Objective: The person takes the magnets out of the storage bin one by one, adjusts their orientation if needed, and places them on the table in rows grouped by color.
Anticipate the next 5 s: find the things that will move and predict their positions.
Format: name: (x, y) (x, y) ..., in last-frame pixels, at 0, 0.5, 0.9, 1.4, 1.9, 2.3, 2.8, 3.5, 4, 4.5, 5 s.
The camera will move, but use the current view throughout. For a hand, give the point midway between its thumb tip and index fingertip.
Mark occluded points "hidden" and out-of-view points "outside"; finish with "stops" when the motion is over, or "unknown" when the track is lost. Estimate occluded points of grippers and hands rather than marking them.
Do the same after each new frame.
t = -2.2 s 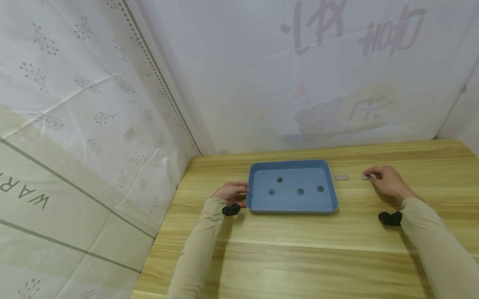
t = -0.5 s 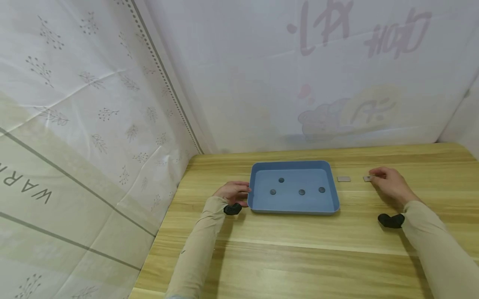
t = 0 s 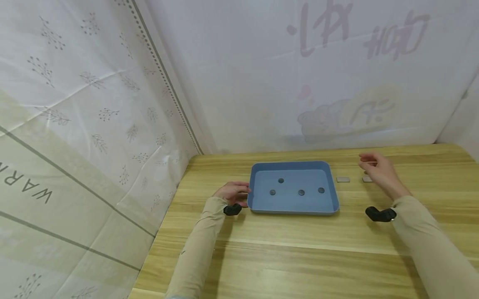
right hand: (356, 158) (334, 153) (315, 160) (301, 177) (299, 189) (297, 192) stops

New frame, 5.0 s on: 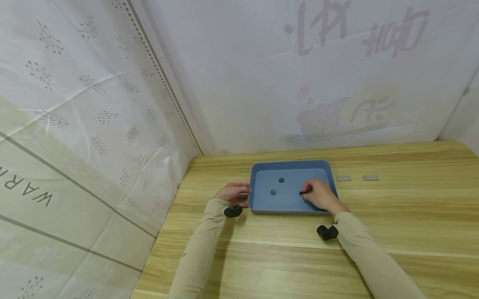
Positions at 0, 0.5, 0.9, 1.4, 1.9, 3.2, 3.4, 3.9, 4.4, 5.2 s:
dark round magnet: (302, 193) (302, 193) (302, 193) (301, 192) (301, 187) (307, 178) (309, 178) (313, 177) (320, 176) (330, 177)
right hand: (298, 195) (297, 197) (297, 196) (296, 195) (296, 191) (301, 179) (303, 179) (308, 178) (314, 178) (326, 179)

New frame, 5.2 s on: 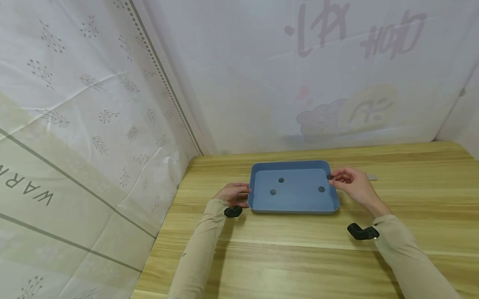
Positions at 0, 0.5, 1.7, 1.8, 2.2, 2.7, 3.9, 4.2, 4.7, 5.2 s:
dark round magnet: (329, 177) (338, 179) (340, 188) stops
right hand: (325, 179) (335, 182) (336, 190) (335, 191) (335, 191) (335, 191) (337, 191) (337, 191) (337, 190) (332, 179)

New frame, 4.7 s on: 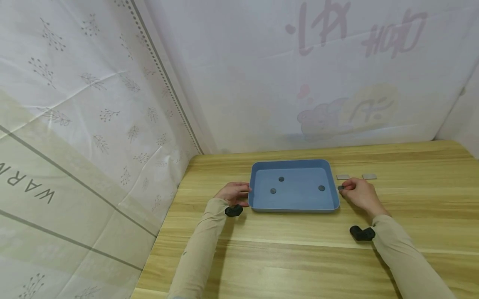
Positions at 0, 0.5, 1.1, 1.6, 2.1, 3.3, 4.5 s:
right hand: (337, 189) (332, 178) (318, 186) (317, 190) (317, 191) (316, 194) (317, 183)

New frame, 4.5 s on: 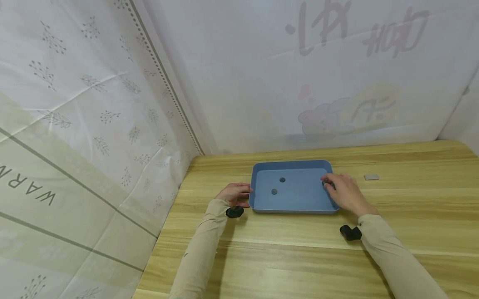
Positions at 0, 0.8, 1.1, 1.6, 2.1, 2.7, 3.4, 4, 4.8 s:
dark round magnet: (324, 182) (329, 178) (331, 177) (337, 177) (342, 177) (348, 178) (352, 179) (355, 181) (355, 187)
right hand: (318, 184) (321, 178) (324, 177) (329, 177) (334, 177) (341, 179) (346, 179) (349, 182) (348, 188)

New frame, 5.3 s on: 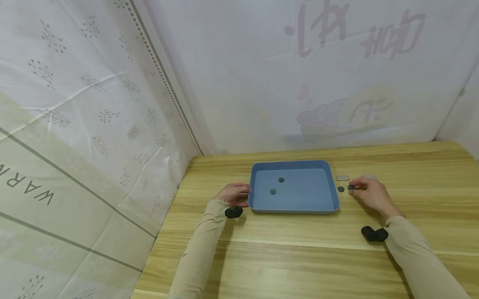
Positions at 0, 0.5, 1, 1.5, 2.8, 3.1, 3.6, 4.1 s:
right hand: (344, 189) (345, 189) (345, 189) (345, 189) (346, 189) (346, 189) (338, 174) (298, 179)

